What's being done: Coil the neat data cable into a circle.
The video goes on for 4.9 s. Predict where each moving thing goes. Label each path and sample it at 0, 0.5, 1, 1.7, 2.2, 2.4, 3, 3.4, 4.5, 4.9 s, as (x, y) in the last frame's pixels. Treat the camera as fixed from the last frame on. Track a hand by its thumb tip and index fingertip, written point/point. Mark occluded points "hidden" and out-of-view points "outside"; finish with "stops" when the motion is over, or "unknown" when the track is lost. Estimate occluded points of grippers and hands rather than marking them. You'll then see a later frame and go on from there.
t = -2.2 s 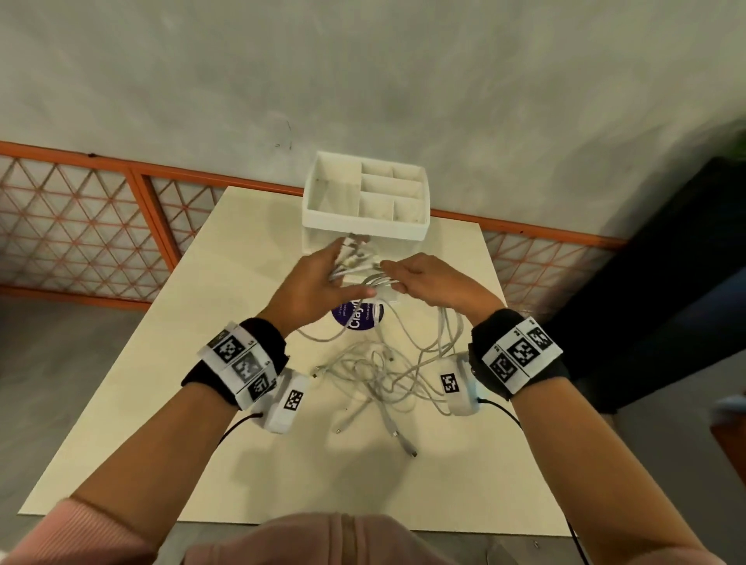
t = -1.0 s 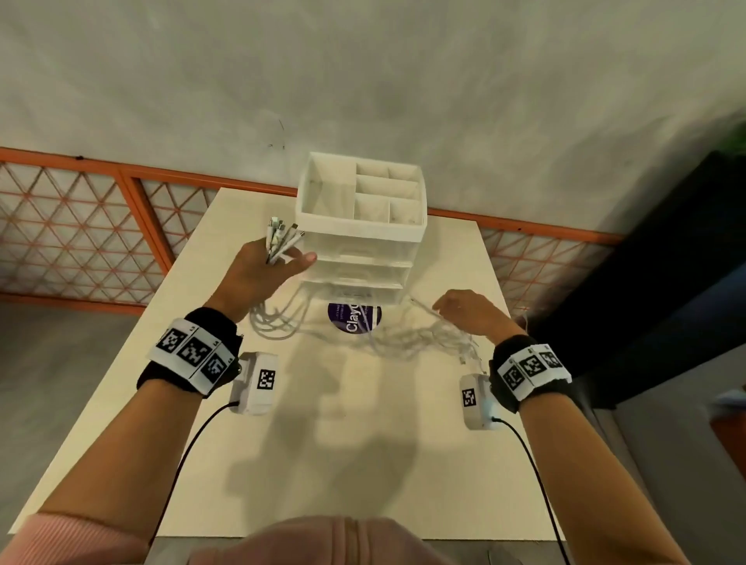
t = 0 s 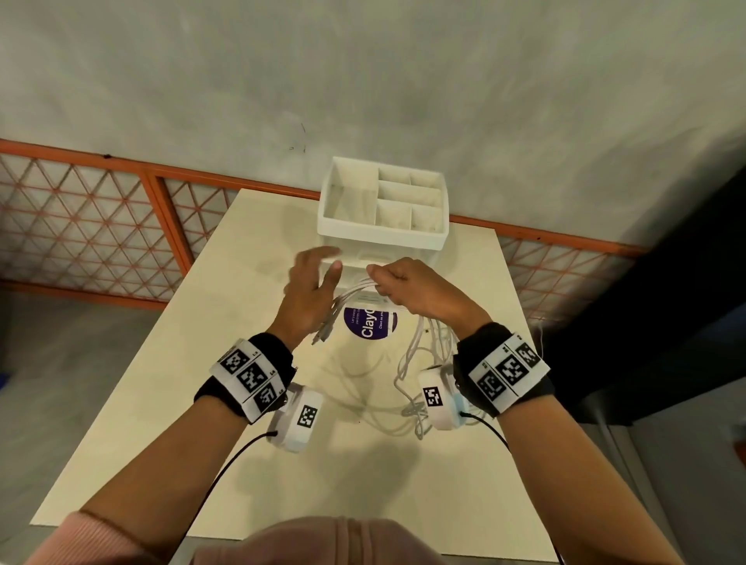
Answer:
bundle of white data cables: (390, 305) (402, 288) (391, 290) (385, 302) (382, 306) (379, 297) (375, 287) (367, 293) (402, 283) (409, 283)
left hand: (344, 264)/(339, 257) (349, 243)/(340, 278) (375, 263)/(379, 285) (398, 283)/(395, 294) (402, 278)/(402, 301) (391, 259)/(394, 281) (364, 228)/(373, 253) (347, 227)/(357, 246) (408, 243)/(403, 268) (422, 247)/(437, 277)
right hand: (368, 264)/(383, 300) (401, 246)/(423, 295) (404, 239)/(393, 269) (394, 231)/(385, 271) (385, 228)/(384, 261) (400, 241)/(351, 278) (372, 302)/(375, 314) (374, 295)/(369, 320) (415, 290)/(416, 274) (408, 285)/(433, 256)

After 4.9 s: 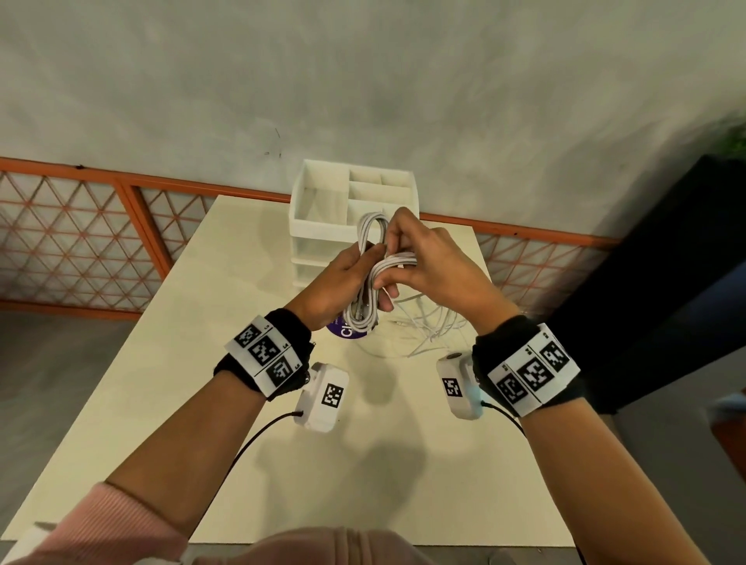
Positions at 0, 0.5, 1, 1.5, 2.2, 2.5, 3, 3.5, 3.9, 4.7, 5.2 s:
bundle of white data cables: (372, 277) (367, 281) (388, 294) (401, 318) (372, 294) (371, 290) (363, 288) (329, 267) (321, 261) (310, 275) (339, 270)
left hand: (383, 242)/(399, 271) (378, 255)/(377, 282) (376, 247)/(395, 311) (422, 298)/(399, 334) (379, 265)/(379, 299) (388, 270)/(384, 298) (382, 274)/(386, 296) (341, 237)/(358, 256) (314, 229)/(329, 252) (308, 236)/(312, 249) (354, 243)/(349, 261)
right hand: (371, 280)/(393, 250) (398, 262)/(421, 281) (390, 238)/(406, 259) (384, 249)/(402, 240) (414, 247)/(394, 236) (394, 249)/(368, 250) (383, 242)/(349, 263) (361, 286)/(361, 291) (339, 289)/(325, 263) (349, 323)/(330, 308) (357, 312)/(364, 284)

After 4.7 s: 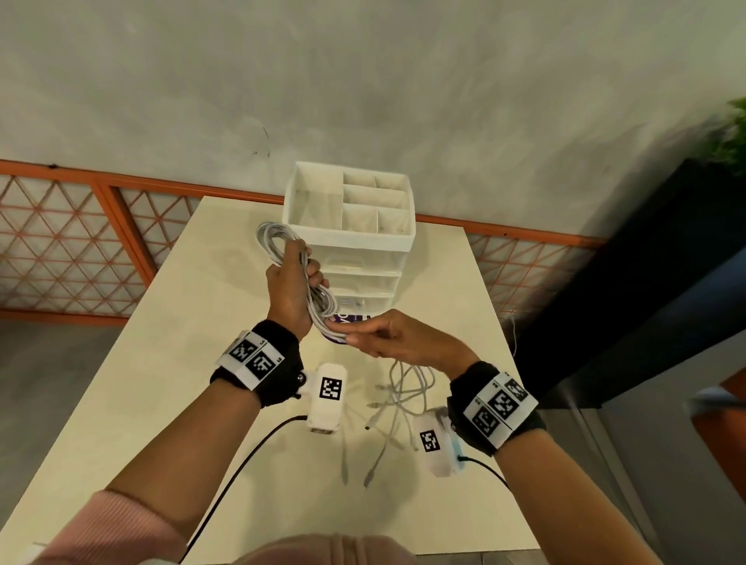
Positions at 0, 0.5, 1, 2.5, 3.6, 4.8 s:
bundle of white data cables: (308, 285) (340, 281) (357, 304) (361, 319) (363, 322) (330, 309)
left hand: (305, 244)/(309, 258) (354, 252)/(350, 271) (379, 270)/(390, 304) (385, 339)/(383, 329) (387, 316)/(374, 336) (346, 302)/(335, 323)
right hand: (349, 335)/(329, 319) (359, 324)/(366, 295) (368, 336)/(372, 264) (395, 321)/(422, 319) (408, 264)/(412, 292) (392, 309)/(408, 332)

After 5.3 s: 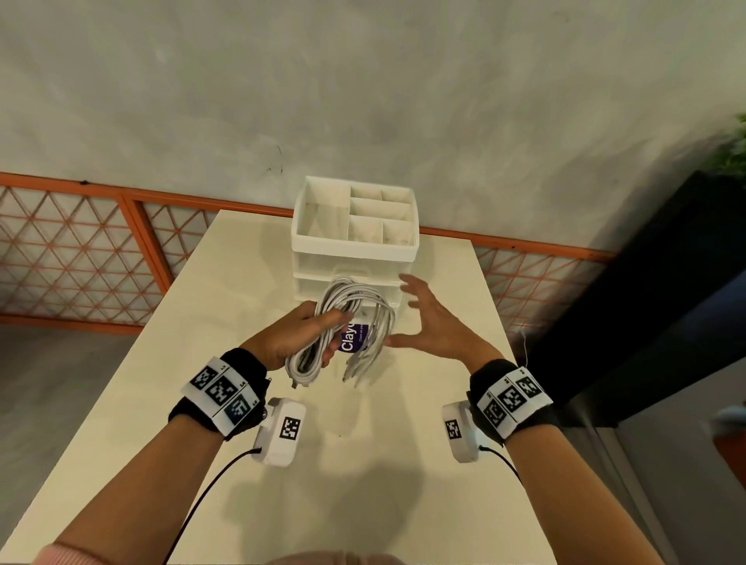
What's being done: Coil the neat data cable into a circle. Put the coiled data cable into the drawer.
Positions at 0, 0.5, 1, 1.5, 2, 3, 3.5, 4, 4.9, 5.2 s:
bundle of white data cables: (336, 325) (353, 332) (355, 315) (356, 320) (356, 313) (359, 315) (364, 331) (366, 338) (373, 335) (392, 327)
left hand: (354, 314)/(342, 333) (383, 336)/(365, 354) (371, 289)/(367, 325) (377, 299)/(390, 311) (377, 294)/(394, 310) (376, 302)/(387, 298) (354, 275)/(357, 285) (360, 277)/(352, 300) (368, 296)/(365, 305) (337, 276)/(356, 290)
right hand: (385, 341)/(398, 283) (376, 267)/(384, 285) (390, 276)/(365, 297) (373, 292)/(367, 304) (372, 286)/(365, 292) (350, 355)/(351, 345) (362, 369)/(372, 365) (365, 369)/(369, 359) (377, 359)/(379, 347) (391, 348)/(393, 347)

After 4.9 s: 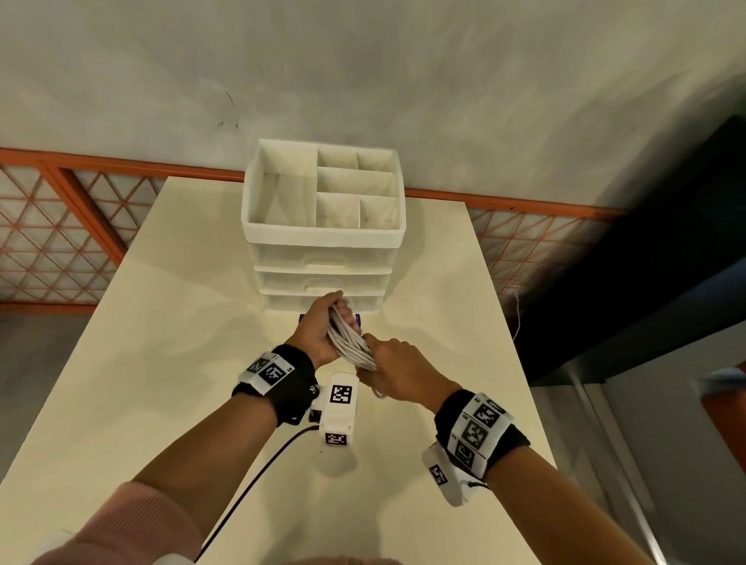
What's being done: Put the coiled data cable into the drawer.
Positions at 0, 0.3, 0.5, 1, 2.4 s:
bundle of white data cables: (353, 343) (375, 329) (386, 330) (337, 289) (330, 292)
clear plastic drawer: (323, 283) (323, 283) (323, 283) (317, 313) (308, 314)
left hand: (345, 293)/(341, 308) (307, 268)/(331, 283) (305, 271)/(329, 283) (301, 319)/(328, 331) (303, 320)/(330, 332)
right hand: (358, 372)/(361, 354) (375, 354)/(378, 353) (384, 354)/(388, 355) (349, 313)/(342, 309) (304, 320)/(360, 269)

